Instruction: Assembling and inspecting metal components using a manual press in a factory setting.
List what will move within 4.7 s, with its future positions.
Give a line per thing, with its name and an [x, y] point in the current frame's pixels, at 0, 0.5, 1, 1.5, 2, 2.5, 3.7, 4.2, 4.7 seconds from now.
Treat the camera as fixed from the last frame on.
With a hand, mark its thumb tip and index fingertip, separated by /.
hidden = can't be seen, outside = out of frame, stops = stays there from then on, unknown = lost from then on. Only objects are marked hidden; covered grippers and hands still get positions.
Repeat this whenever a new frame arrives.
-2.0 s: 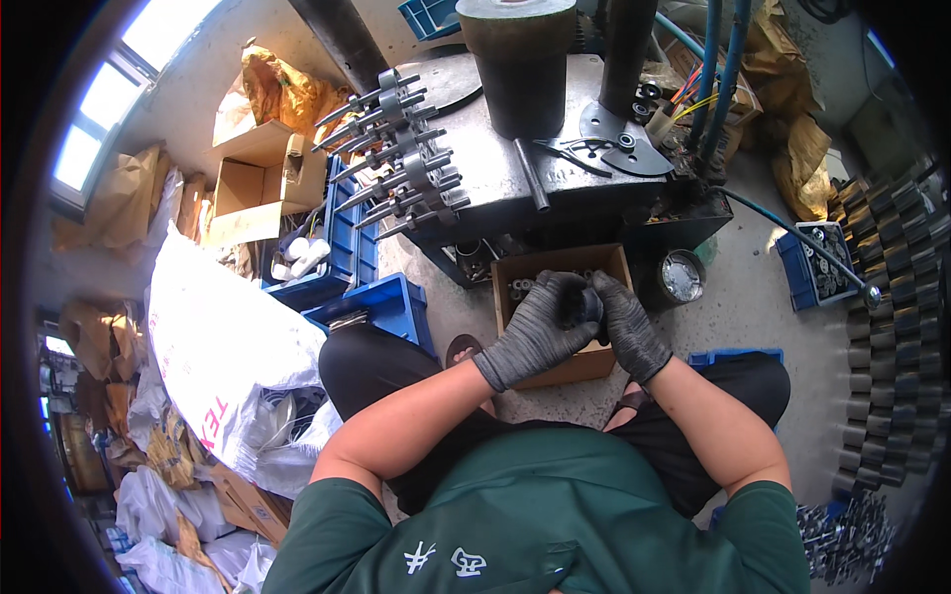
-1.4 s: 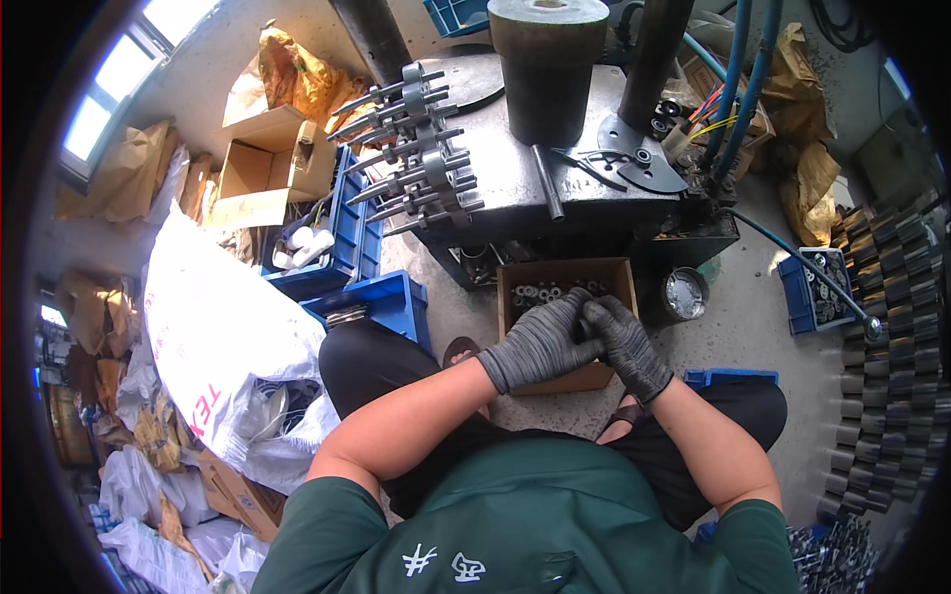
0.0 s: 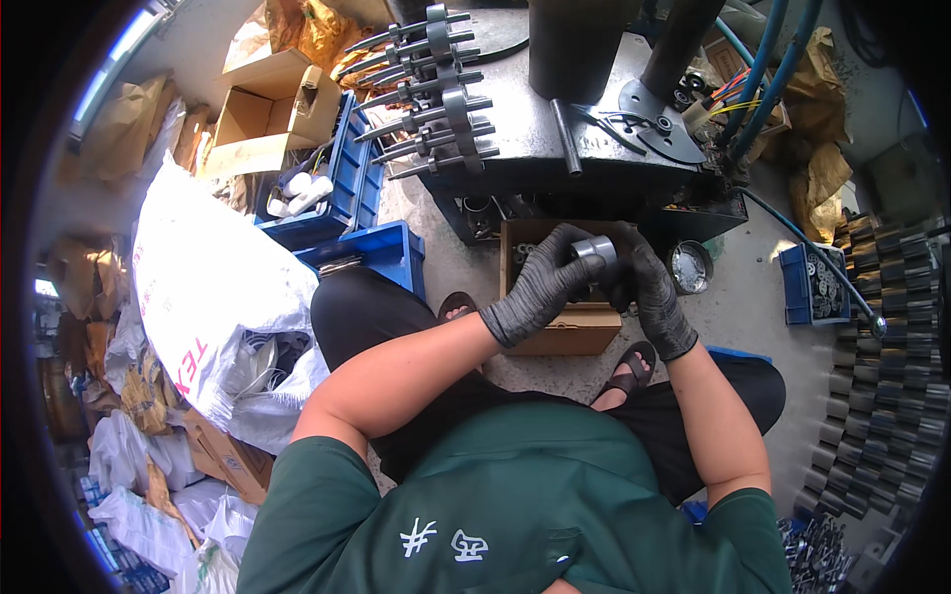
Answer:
round slotted metal rotor: [624, 267] [660, 259] [663, 268] [666, 258] [675, 267] [669, 253] [651, 260] [630, 276] [649, 267]
round slotted metal rotor: [593, 251] [535, 173] [515, 154] hidden hidden hidden hidden hidden [629, 298]
thin steel shaft: hidden hidden hidden hidden hidden [333, 262] [618, 263] [596, 280] [620, 267]
left hand: [596, 261]/[592, 243] [580, 181]/[584, 155] [584, 242]/[580, 181] [408, 302]/[406, 300] [408, 308]/[404, 310] [339, 272]/[331, 254] [601, 269]/[612, 251] [621, 298]/[602, 275] [617, 264]/[622, 277]
right hand: [629, 250]/[607, 238] [640, 276]/[631, 284] [674, 231]/[644, 227] [681, 231]/[660, 240] [685, 241]/[666, 247] [695, 231]/[672, 228] [666, 232]/[651, 234] [633, 255]/[621, 257] [666, 240]/[633, 246]

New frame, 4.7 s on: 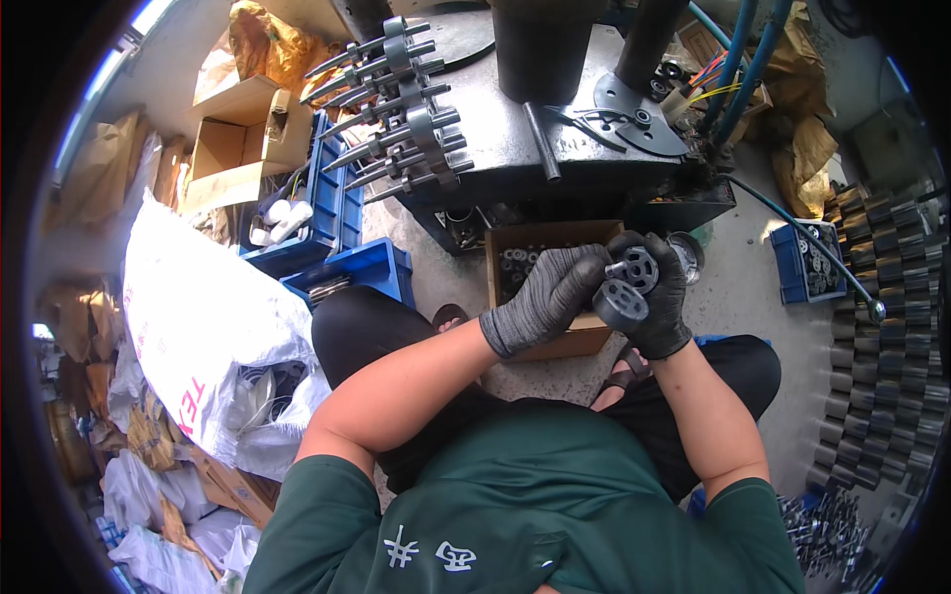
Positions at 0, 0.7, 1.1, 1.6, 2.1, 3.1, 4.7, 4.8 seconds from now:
round slotted metal rotor: [639, 269] [635, 251] [633, 262] [641, 120] outside outside hidden hidden
round slotted metal rotor: [620, 304] [581, 370] [561, 401] stops
thin steel shaft: [609, 270] [568, 397] stops
left hand: [605, 272]/[611, 282] [568, 225]/[573, 231] [587, 269]/[585, 263] [609, 231]/[614, 212] [606, 193]/[608, 174] [647, 268]/[646, 242] [590, 260]/[592, 252] [590, 261]/[591, 253]
right hand: [654, 239]/[621, 248] [652, 222]/[635, 227] [654, 241]/[626, 245] [686, 98]/[654, 95] outside outside [570, 396]/[561, 393] [570, 397]/[561, 393]

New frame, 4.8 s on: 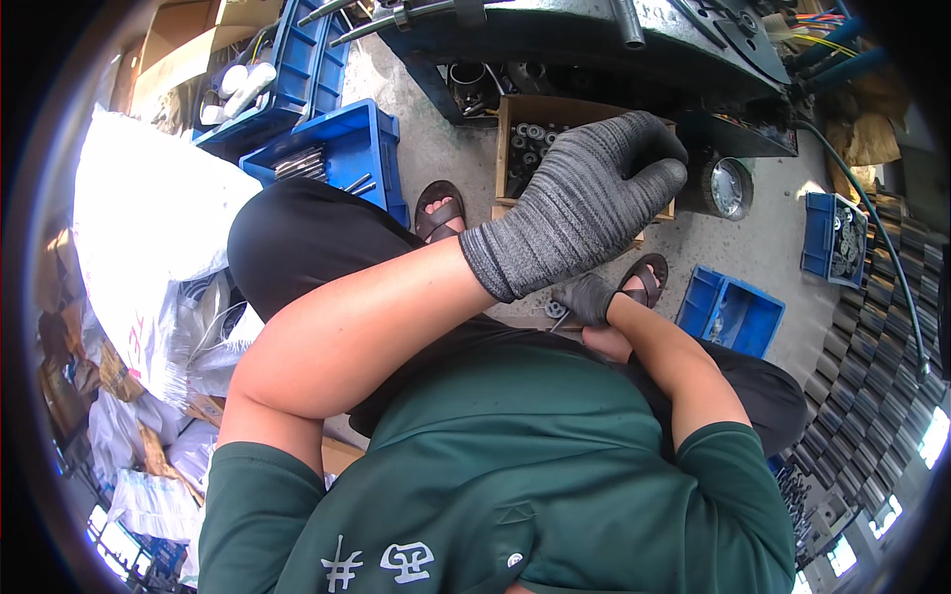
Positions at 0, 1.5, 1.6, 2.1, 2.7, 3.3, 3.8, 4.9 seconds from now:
round slotted metal rotor: [556, 309] [738, 110] [732, 110] [693, 275] [580, 68] [586, 60] stops
thin steel shaft: [562, 321] [840, 176] [838, 176] [787, 308] [906, 236] [827, 224] hidden [736, 12]
left hand: [682, 173]/[679, 161] [624, 194]/[646, 140] [644, 200]/[663, 134] [680, 283]/[690, 234] [584, 82]/[582, 72] [697, 237]/[705, 183] [728, 52]/[729, 16] [727, 151]/[717, 109]
right hand: [570, 304]/[561, 297] [778, 178]/[733, 129] [777, 180]/[729, 132] [750, 294]/[715, 313] [847, 178]/[804, 150] [764, 195]/[732, 168] [656, 227]/[650, 213] [603, 239]/[596, 220]

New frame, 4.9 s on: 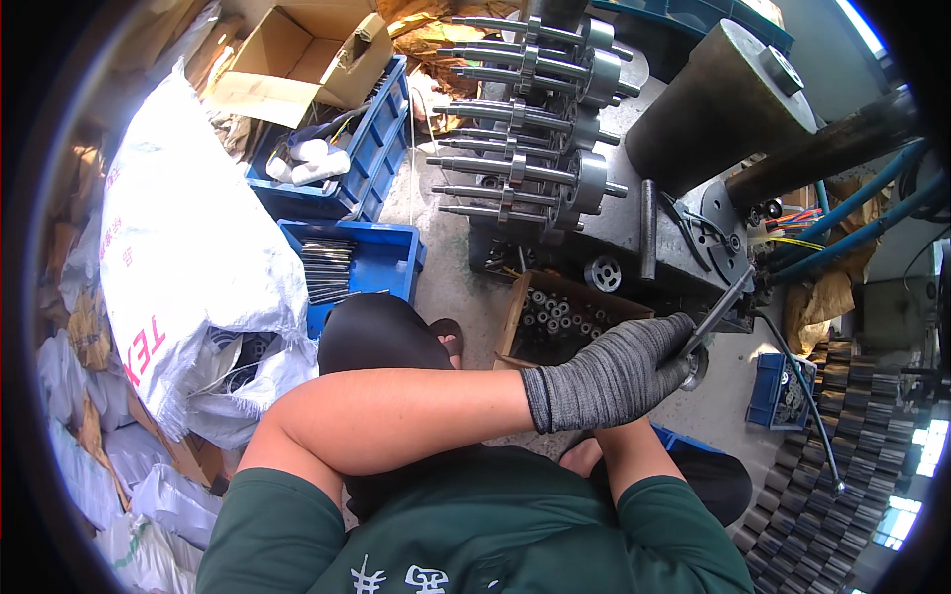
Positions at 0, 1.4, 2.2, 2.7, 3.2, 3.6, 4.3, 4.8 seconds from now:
thin steel shaft: [712, 319] [709, 331] [683, 308] [674, 316] [685, 323] [684, 337] [648, 348] [643, 331]
small metal bearing ring: hidden hidden [756, 280] [742, 270] [725, 292] [714, 314] hidden hidden
left hand: [684, 368]/[685, 334] [682, 371]/[681, 342] [663, 354]/[670, 340] [655, 356]/[662, 341] [663, 363]/[669, 346] [664, 374]/[665, 358] [642, 368]/[654, 350] [631, 359]/[648, 330]
right hand: [573, 396]/[570, 380] [574, 397]/[569, 381] [753, 284]/[755, 281] [737, 272]/[738, 263] [736, 308]/[734, 273] [736, 321]/[732, 293] [700, 301]/[681, 291] [705, 316]/[692, 300]

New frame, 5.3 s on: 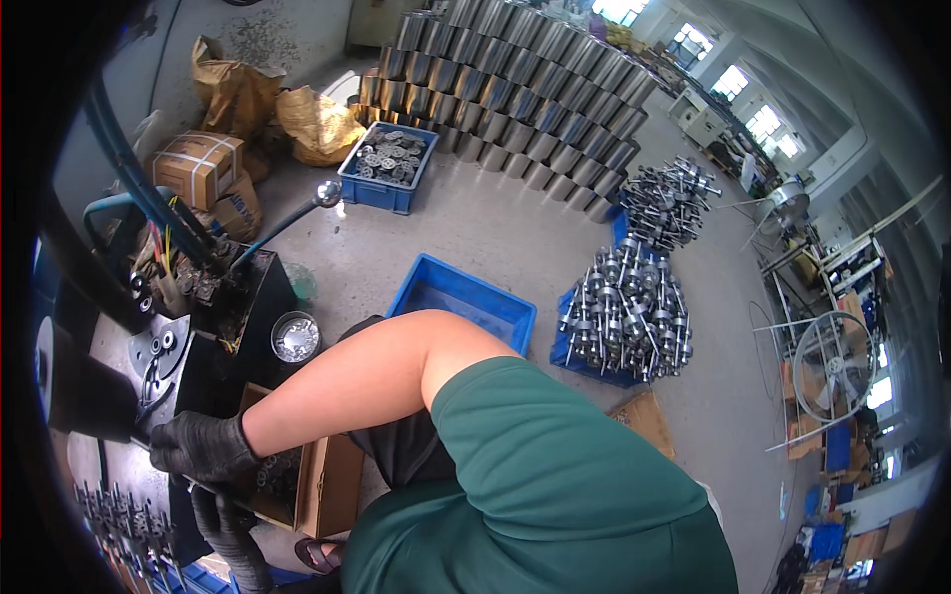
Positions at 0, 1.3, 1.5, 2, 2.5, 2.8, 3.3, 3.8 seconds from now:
thin steel shaft: [208, 484] [241, 483] [241, 476] [229, 468] [204, 465] [181, 477] hidden hidden
steel sleeve tube: [141, 441] [141, 441] [141, 441] [141, 441] [149, 455] [126, 456] hidden hidden
small metal bearing ring: hidden [226, 479] [227, 474] [209, 462] [187, 460] [114, 443] hidden hidden
left hand: [218, 495]/[209, 479] [253, 483]/[255, 472] [250, 475]/[253, 468] [235, 468]/[240, 457] [210, 460]/[208, 451] [190, 477]/[177, 466] unknown
right hand: [161, 463]/[170, 464] [175, 356]/[161, 359] [178, 350]/[168, 349] [179, 382]/[178, 376] [194, 426]/[183, 391] [216, 447]/[226, 420] [217, 438]/[214, 420] [215, 378]/[194, 347]

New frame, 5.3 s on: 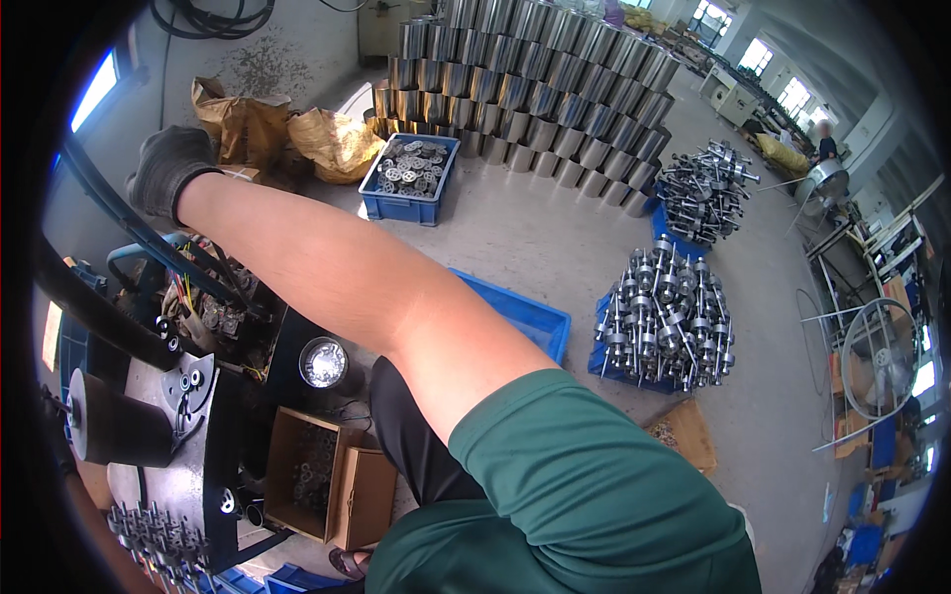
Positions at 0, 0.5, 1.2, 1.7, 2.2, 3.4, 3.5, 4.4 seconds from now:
blue press lever with ball knob: [215, 260] [241, 279] [283, 307] [271, 305] [277, 307] [285, 308] [272, 304] [303, 311]
right hand: [144, 179]/[159, 172] [250, 305]/[234, 280] [333, 348]/[331, 338] [310, 339]/[310, 326] [314, 346]/[311, 335] [331, 333]/[320, 326] [302, 298]/[294, 290] [359, 352]/[357, 344]

